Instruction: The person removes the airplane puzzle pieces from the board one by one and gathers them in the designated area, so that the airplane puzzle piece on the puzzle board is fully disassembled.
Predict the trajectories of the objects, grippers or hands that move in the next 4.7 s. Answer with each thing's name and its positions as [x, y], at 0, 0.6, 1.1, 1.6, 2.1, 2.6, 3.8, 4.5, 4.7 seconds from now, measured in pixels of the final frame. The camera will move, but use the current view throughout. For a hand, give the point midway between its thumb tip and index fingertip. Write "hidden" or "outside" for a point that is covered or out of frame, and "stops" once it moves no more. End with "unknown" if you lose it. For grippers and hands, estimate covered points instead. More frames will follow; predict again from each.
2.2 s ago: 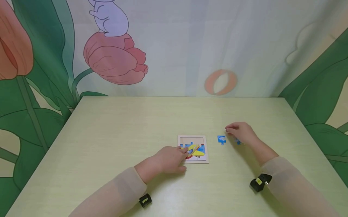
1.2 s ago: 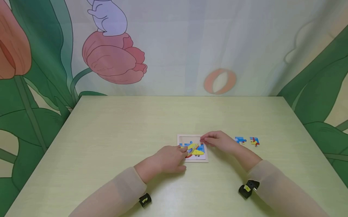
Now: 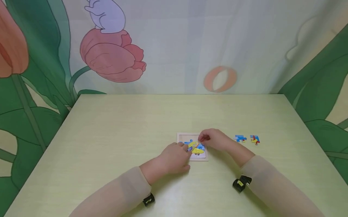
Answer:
blue and yellow jigsaw piece with red stripe: [200, 146] [200, 147] [200, 146] [200, 147] [200, 148] [199, 147] [205, 147] [223, 147] [228, 147]
left hand: [188, 156] [194, 157] [196, 157] [196, 157] [196, 158] [197, 159] [199, 161] stops
right hand: [198, 140] [198, 139] [200, 138] [201, 139] [203, 143] [200, 137] [206, 138] [223, 139] [227, 139]

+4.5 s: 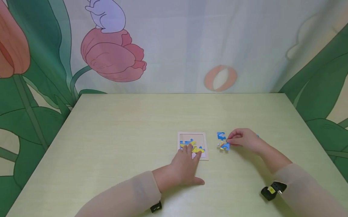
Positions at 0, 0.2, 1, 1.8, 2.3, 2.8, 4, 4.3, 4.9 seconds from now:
blue and yellow jigsaw piece with red stripe: [224, 146] [229, 146] [241, 146] [249, 148] [253, 149] [256, 150] [260, 152] stops
right hand: [223, 138] [227, 138] [239, 138] [247, 140] [249, 141] [251, 141] [252, 141] [253, 141] [245, 134]

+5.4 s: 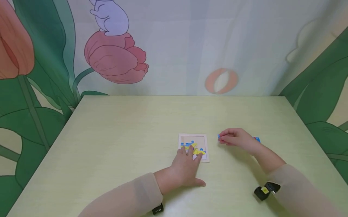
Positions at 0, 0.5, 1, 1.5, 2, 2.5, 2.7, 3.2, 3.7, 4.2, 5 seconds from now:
yellow jigsaw piece with blue airplane windows: [194, 145] [194, 145] [194, 145] [193, 146] [193, 145] [193, 145] [193, 145] [195, 145] [200, 144] [209, 146] [222, 150]
right hand: [217, 135] [195, 136] [194, 140] [192, 138] [192, 136] [192, 136] [193, 136] [194, 135] [199, 135] [207, 137] [219, 138]

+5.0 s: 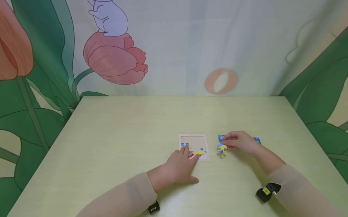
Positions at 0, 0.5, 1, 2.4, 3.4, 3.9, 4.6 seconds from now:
yellow jigsaw piece with blue airplane windows: [222, 150] [230, 150] [239, 150] [244, 153] stops
right hand: [219, 139] [227, 139] [233, 137] [237, 141] [237, 140] [238, 139] [205, 135]

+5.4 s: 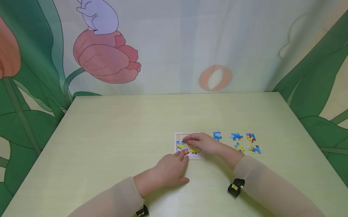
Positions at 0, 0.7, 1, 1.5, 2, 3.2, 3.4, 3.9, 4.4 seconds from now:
jigsaw piece with blue sky and yellow band: [181, 145] [181, 145] [182, 145] [182, 145] [182, 145] [191, 143] [196, 143] [205, 144] [212, 143]
right hand: [184, 139] [182, 137] [181, 137] [183, 136] [182, 138] [191, 134] [195, 135] [203, 135] [210, 134]

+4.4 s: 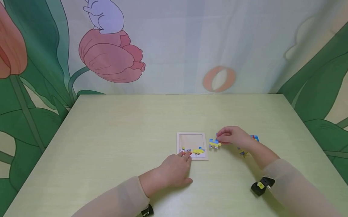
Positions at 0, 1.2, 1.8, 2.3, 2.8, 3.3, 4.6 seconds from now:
jigsaw piece with blue sky and yellow band: [215, 144] [225, 148] [224, 148] [223, 149] [223, 149] [223, 150] hidden
right hand: [214, 135] [222, 139] [220, 140] [220, 140] [219, 140] [220, 140] [198, 144]

